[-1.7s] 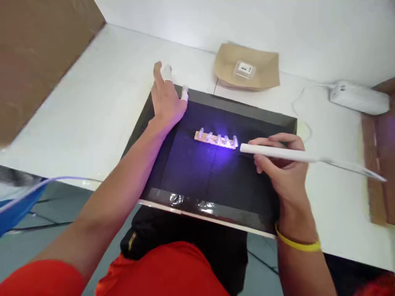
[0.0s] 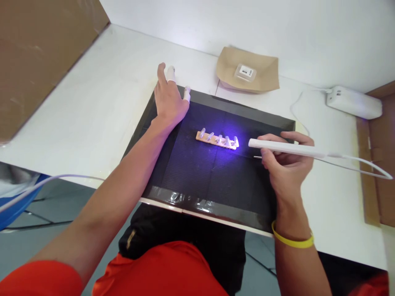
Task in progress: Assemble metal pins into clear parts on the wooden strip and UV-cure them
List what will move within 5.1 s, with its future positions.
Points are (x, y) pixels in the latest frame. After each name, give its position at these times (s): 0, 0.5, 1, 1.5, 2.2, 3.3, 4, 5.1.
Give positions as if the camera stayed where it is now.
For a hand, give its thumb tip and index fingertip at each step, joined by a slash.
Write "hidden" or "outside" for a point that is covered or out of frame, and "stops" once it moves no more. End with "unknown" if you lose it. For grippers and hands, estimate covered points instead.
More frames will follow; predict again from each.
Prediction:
white UV pen lamp: (286, 148) (287, 148) (277, 152) (277, 152) (280, 150) (282, 146) (286, 148) (274, 143)
left hand: (197, 85)/(173, 67) (196, 86)/(174, 62) (196, 85)/(170, 59) (192, 87)/(179, 61) (196, 91)/(191, 70) (186, 79)/(168, 69) (179, 71)/(182, 74) (158, 61)/(191, 75)
right hand: (258, 148)/(283, 137) (259, 147)/(284, 137) (251, 151)/(273, 139) (253, 150)/(275, 139) (253, 150)/(279, 137) (257, 148)/(280, 136) (258, 149)/(283, 137) (248, 146)/(267, 133)

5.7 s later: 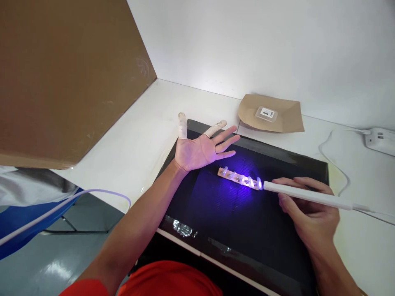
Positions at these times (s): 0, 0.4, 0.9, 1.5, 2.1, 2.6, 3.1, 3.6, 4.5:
left hand: (187, 111)/(229, 122) (187, 109)/(230, 120) (182, 113)/(225, 115) (192, 124)/(227, 122) (185, 117)/(221, 118) (188, 117)/(217, 118) (189, 116)/(212, 118) (191, 118)/(214, 119) (189, 113)/(225, 116)

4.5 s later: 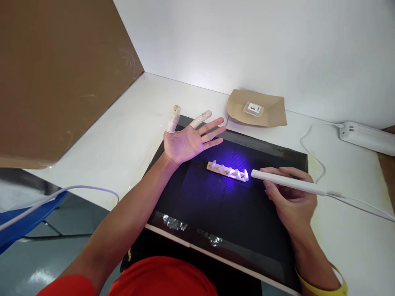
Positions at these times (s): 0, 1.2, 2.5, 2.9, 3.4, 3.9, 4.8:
white UV pen lamp: (288, 183) (289, 187) (293, 183) (296, 183) (298, 180) (289, 183) (296, 182)
left hand: (176, 107)/(212, 110) (177, 105)/(210, 107) (176, 104)/(204, 106) (177, 105)/(201, 110) (175, 105)/(198, 108) (176, 104)/(199, 109) (178, 106)/(200, 112)
right hand: (261, 180)/(281, 170) (262, 185)/(276, 177) (266, 182)/(285, 175) (269, 182)/(289, 175) (273, 179)/(291, 172) (264, 182)/(282, 173) (268, 182)/(287, 170)

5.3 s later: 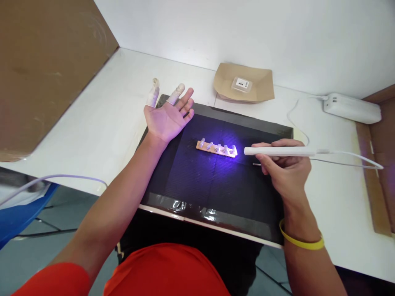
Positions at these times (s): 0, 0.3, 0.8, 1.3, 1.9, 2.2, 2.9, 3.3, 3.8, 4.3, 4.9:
white UV pen lamp: (280, 151) (280, 152) (272, 155) (268, 158) (278, 153) (279, 152) (278, 151) (273, 152) (260, 152) (265, 150) (281, 148)
left hand: (155, 81)/(181, 87) (154, 80)/(181, 88) (155, 81)/(181, 87) (150, 78)/(180, 87) (153, 80)/(180, 87) (154, 80)/(180, 87) (162, 82)/(184, 90) (163, 82)/(188, 93) (110, 95)/(139, 117) (192, 121)/(191, 114) (209, 113)/(209, 107)
right hand: (256, 155)/(276, 146) (255, 155)/(275, 147) (247, 159)/(266, 147) (244, 161)/(261, 150) (254, 156)/(270, 146) (255, 155)/(272, 146) (258, 148)/(269, 142) (262, 146)/(268, 143) (247, 147)/(251, 145) (253, 149)/(257, 139) (272, 143)/(266, 144)

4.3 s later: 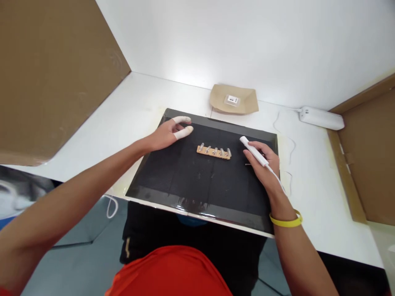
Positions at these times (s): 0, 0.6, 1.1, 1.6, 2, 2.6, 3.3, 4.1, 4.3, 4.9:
white UV pen lamp: (254, 151) (265, 148) (257, 153) (263, 154) (262, 161) (259, 156) stops
small thin white pin tool: (248, 164) (248, 164) (248, 164) (248, 164) (248, 164) (247, 158) (246, 150) (251, 151) (238, 161) (247, 152)
left hand: (193, 128)/(192, 123) (207, 122)/(206, 117) (201, 112)/(200, 113) (201, 112)/(199, 112) (199, 113)/(200, 114) (200, 145)/(201, 132) (202, 154)/(205, 145) stops
right hand: (244, 151)/(247, 143) (257, 144)/(253, 146) (248, 147)/(249, 144) (255, 154)/(258, 150) (260, 163)/(261, 153) (249, 163)/(249, 166) (248, 150)/(244, 147) (252, 149)/(248, 145) (240, 159)/(236, 156) (247, 152)/(245, 148)

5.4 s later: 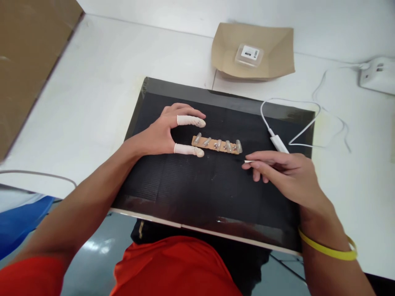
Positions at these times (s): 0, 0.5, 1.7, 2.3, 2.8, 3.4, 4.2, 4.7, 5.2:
small thin white pin tool: (248, 162) (249, 154) (259, 148) (255, 153) (245, 174) (250, 169) hidden hidden hidden
left hand: (201, 155)/(205, 129) (192, 125)/(205, 118) (192, 125)/(203, 119) (193, 123)/(203, 120) (195, 123)/(204, 121) (195, 123)/(203, 118) (195, 119)/(200, 112) (194, 116)/(198, 108) (196, 120)/(199, 113)
right hand: (251, 159)/(245, 156) (254, 155)/(248, 154) (262, 148)/(257, 148) (255, 155)/(250, 155) (248, 166)/(244, 169) (250, 169)/(246, 170) unknown

